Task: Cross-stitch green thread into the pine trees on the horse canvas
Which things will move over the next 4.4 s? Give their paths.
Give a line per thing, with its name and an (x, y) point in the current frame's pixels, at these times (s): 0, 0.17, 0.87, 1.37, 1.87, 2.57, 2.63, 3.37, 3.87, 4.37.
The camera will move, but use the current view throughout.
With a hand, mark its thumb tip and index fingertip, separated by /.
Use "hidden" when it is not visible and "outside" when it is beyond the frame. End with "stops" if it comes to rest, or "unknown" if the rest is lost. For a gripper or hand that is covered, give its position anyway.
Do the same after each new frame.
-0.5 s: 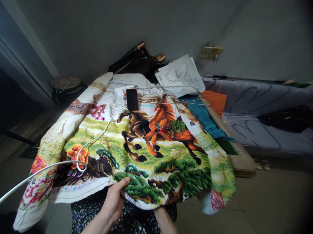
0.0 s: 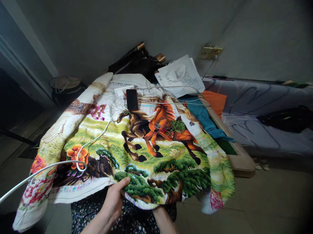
needle with green thread: hidden hidden (133, 177) (134, 180) (135, 178) (133, 180) (133, 180) (134, 175) (158, 163) (136, 178)

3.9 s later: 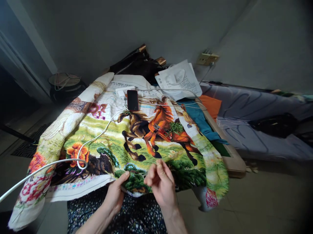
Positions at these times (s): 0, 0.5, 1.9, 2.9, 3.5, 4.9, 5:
needle with green thread: (156, 163) (134, 177) (131, 179) (156, 164) (134, 178) (146, 166) (158, 160)
right hand: (158, 164)/(156, 167) (137, 179)/(133, 181) (133, 177)/(133, 181) (156, 164)/(155, 169) (136, 179)/(133, 181) (148, 164)/(145, 167) (159, 161)/(156, 164)

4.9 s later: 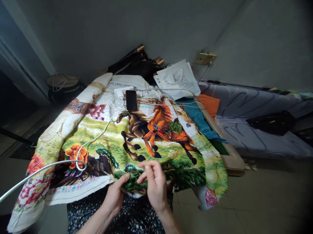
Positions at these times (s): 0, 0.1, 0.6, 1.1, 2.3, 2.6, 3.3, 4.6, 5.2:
needle with green thread: (145, 166) (157, 160) (134, 177) (134, 177) (132, 180) (131, 179) (131, 179) (132, 179) (133, 176)
right hand: (147, 164)/(145, 168) (157, 161)/(155, 164) (138, 178)/(135, 180) (137, 178)/(132, 180) (134, 180)/(132, 186) (134, 181)/(132, 186) (135, 180)/(132, 185) (136, 180)/(133, 184) (134, 177)/(134, 180)

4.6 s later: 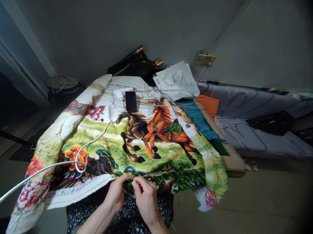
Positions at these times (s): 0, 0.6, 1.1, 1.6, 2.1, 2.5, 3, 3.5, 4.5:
needle with green thread: (132, 181) (133, 178) (133, 173) (150, 167) (135, 178) (134, 178) (132, 181) (132, 180) (132, 171)
right hand: (135, 181)/(133, 185) (134, 179)/(134, 182) (136, 172)/(134, 176) (150, 167)/(149, 172) (138, 180)/(133, 183) (137, 180)/(134, 183) (134, 183)/(132, 187) (136, 181)/(133, 186) (136, 171)/(133, 172)

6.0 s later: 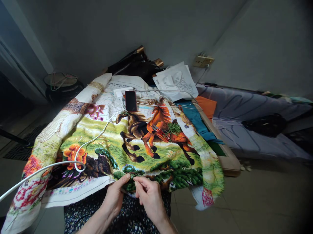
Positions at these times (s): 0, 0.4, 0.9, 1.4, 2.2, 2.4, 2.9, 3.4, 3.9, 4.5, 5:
needle with green thread: (133, 178) (133, 178) (131, 181) (131, 179) (156, 162) (138, 176) (134, 177) (132, 177) (133, 179) (135, 176) (136, 174)
left hand: (129, 174)/(130, 174) (129, 173)/(130, 174) (129, 173)/(128, 175) (128, 173)/(128, 177) (130, 174)/(131, 170) (129, 176)/(131, 175) (129, 176)/(130, 176) (131, 178)/(131, 176) (131, 178)/(132, 175) (131, 178)/(130, 172) (131, 177)/(127, 167)
right hand: (136, 180)/(131, 180) (136, 180)/(131, 182) (132, 182)/(131, 186) (133, 178)/(132, 183) (157, 163)/(156, 167) (141, 177)/(139, 180) (138, 180)/(131, 178) (134, 178)/(134, 172) (137, 181)/(134, 177) (139, 177)/(136, 182) (140, 174)/(138, 178)

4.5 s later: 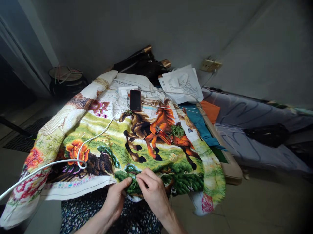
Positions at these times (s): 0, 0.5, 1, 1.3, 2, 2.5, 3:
left hand: (131, 178)/(130, 172) (131, 177)/(127, 167) stops
right hand: (140, 177)/(137, 182) (141, 174)/(138, 178) (142, 174)/(138, 177) (141, 172)/(137, 175) (139, 173)/(135, 174) (140, 172)/(136, 175) (142, 173)/(138, 176)

